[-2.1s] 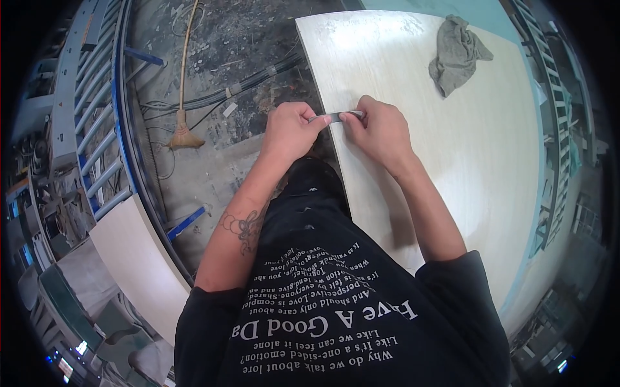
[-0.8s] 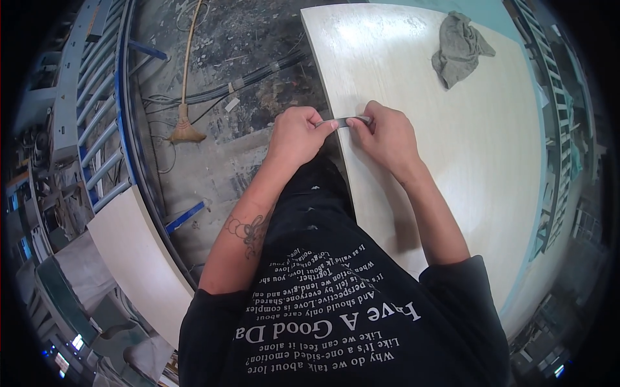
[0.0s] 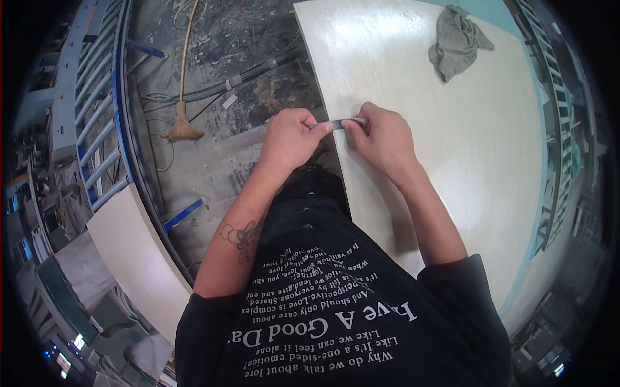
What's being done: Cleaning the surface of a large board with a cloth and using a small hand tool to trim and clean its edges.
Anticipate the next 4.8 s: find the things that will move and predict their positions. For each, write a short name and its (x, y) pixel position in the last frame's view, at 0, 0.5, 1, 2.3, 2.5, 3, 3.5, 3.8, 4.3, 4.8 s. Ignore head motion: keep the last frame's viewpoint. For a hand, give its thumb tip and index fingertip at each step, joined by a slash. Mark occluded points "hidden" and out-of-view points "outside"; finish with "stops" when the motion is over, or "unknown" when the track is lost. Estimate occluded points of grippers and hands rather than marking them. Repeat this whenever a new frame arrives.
metal utility blade: (337, 124) (339, 129) (340, 136) (341, 152) (342, 153) (341, 156) (340, 159) (339, 162) (340, 167) (340, 170)
left hand: (330, 127)/(310, 136) (331, 133)/(312, 139) (332, 139)/(313, 147) (335, 154)/(314, 164) (335, 155)/(315, 165) (334, 158)/(312, 168) (331, 160)/(310, 172) (331, 164)/(309, 174) (331, 169)/(313, 178) (331, 171)/(313, 181)
right hand: (347, 123)/(365, 126) (348, 128)/(366, 132) (349, 136)/(366, 139) (351, 152)/(367, 154) (351, 153)/(367, 155) (351, 156)/(367, 156) (351, 159)/(366, 160) (350, 161)/(365, 163) (352, 167)/(366, 170) (352, 171)/(366, 173)

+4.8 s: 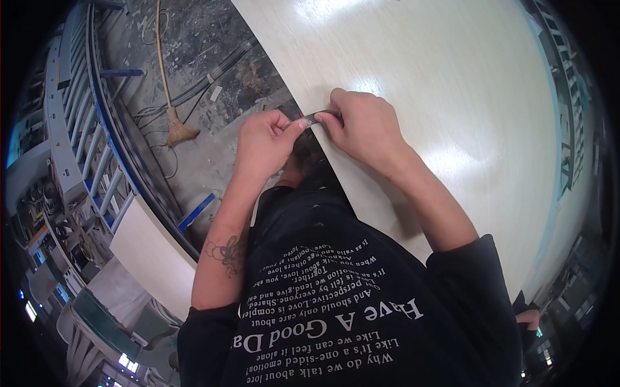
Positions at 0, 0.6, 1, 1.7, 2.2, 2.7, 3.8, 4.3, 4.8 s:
metal utility blade: (311, 119) (313, 124) (315, 129) (318, 134) (319, 136) (321, 143) (338, 205) (281, 218) (244, 227)
left hand: (303, 123)/(287, 138) (306, 130)/(287, 144) (307, 134)/(288, 149) (311, 140)/(291, 155) (312, 142)/(289, 158) (315, 148)/(293, 162) (329, 209)/(317, 215) (277, 238)/(271, 245) (239, 245)/(245, 256)
right hand: (321, 115)/(339, 115) (324, 121)/(342, 120) (326, 125)/(344, 125) (328, 132)/(347, 131) (331, 135)/(348, 134) (333, 139)/(351, 139) (350, 201)/(365, 195) (275, 233)/(283, 240) (294, 213)/(276, 180)

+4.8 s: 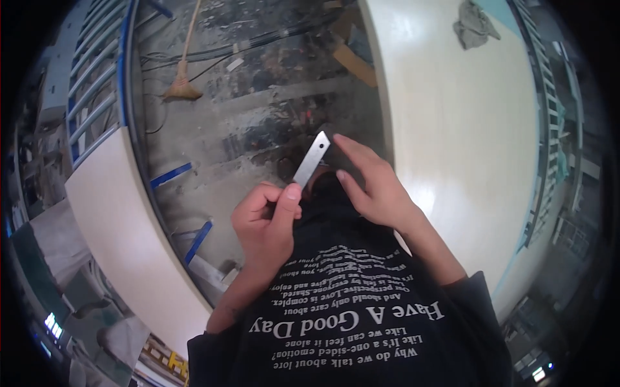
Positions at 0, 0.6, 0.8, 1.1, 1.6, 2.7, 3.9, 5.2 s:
metal utility blade: (308, 165) (383, 92) (385, 92) (382, 96) (384, 102) (385, 103) (385, 107) (387, 123)
left hand: (294, 186)/(292, 203) (387, 93)/(367, 98) (383, 94)/(362, 102) (379, 96)/(358, 106) (381, 104)/(360, 112) (380, 101)/(361, 111) (381, 105)/(361, 113) (382, 122)/(363, 129)
right hand: (347, 174)/(343, 135) (399, 87)/(404, 91) (395, 88)/(404, 92) (392, 92)/(403, 96) (392, 99)/(404, 101) (394, 101)/(405, 102) (393, 104)/(406, 106) (394, 121)/(408, 124)

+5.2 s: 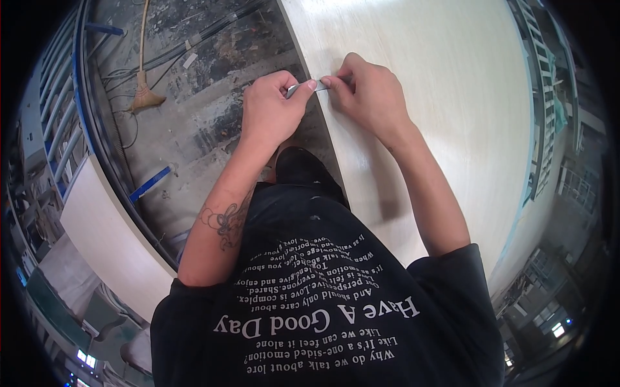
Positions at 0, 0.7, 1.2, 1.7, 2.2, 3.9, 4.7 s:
metal utility blade: (319, 85) (321, 89) (322, 91) (322, 92) (323, 94) (325, 98) (327, 105)
left hand: (312, 86)/(293, 99) (314, 90)/(296, 102) (315, 92)/(297, 103) (317, 92)/(298, 105) (318, 93)/(299, 106) (318, 100)/(300, 111) (321, 108)/(302, 119)
right hand: (327, 80)/(348, 80) (329, 84)/(348, 84) (330, 86)/(349, 86) (330, 88)/(349, 87) (331, 90)/(350, 89) (334, 94)/(352, 93) (338, 103)/(355, 102)

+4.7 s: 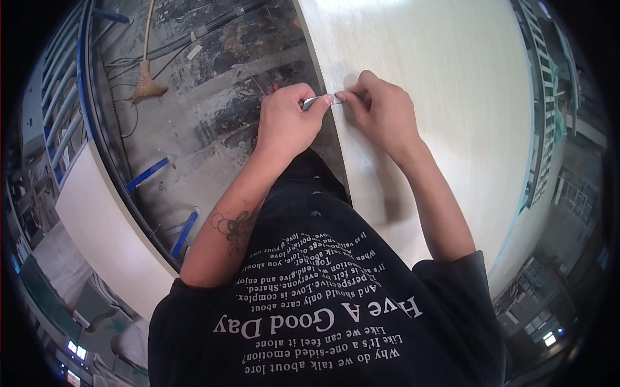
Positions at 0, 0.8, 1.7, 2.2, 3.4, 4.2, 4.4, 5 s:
metal utility blade: (334, 99) (243, 144) (326, 80) (326, 80) (331, 102) (333, 105) (334, 106) (335, 111)
left hand: (328, 101)/(309, 112) (222, 158)/(225, 177) (317, 85)/(299, 98) (317, 85)/(301, 100) (322, 105)/(305, 117) (323, 108)/(308, 118) (324, 110)/(308, 119) (324, 115)/(309, 123)
right hand: (345, 98)/(362, 98) (297, 189)/(281, 175) (338, 78)/(357, 79) (338, 79)/(358, 78) (342, 100)/(363, 102) (345, 104)/(366, 106) (345, 105)/(366, 109) (344, 110)/(366, 112)

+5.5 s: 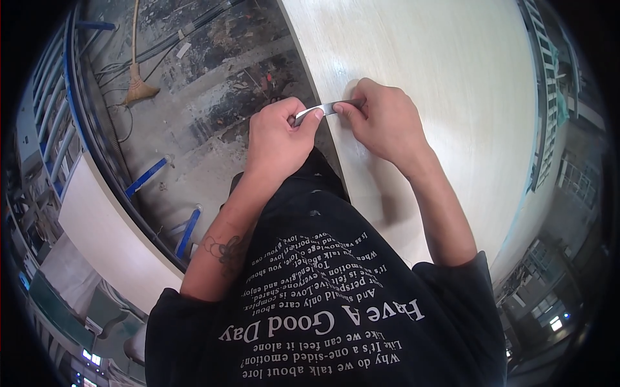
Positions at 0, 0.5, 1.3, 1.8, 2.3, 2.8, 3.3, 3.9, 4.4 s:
metal utility blade: (327, 108) (330, 112) (331, 119) (333, 121) (334, 125) (336, 128) (336, 133) (338, 139) (347, 203)
left hand: (317, 114)/(301, 124) (319, 118)/(304, 128) (321, 124)/(306, 135) (323, 127)/(308, 139) (324, 131)/(311, 139) (325, 136)/(312, 144) (326, 140)/(312, 149) (329, 146)/(314, 155) (332, 207)/(312, 213)
right hand: (339, 107)/(362, 108) (341, 111)/(363, 112) (342, 117)/(364, 119) (345, 120)/(366, 122) (347, 124)/(367, 126) (347, 128)/(368, 129) (348, 131)/(368, 133) (350, 138)/(368, 139) (357, 202)/(372, 194)

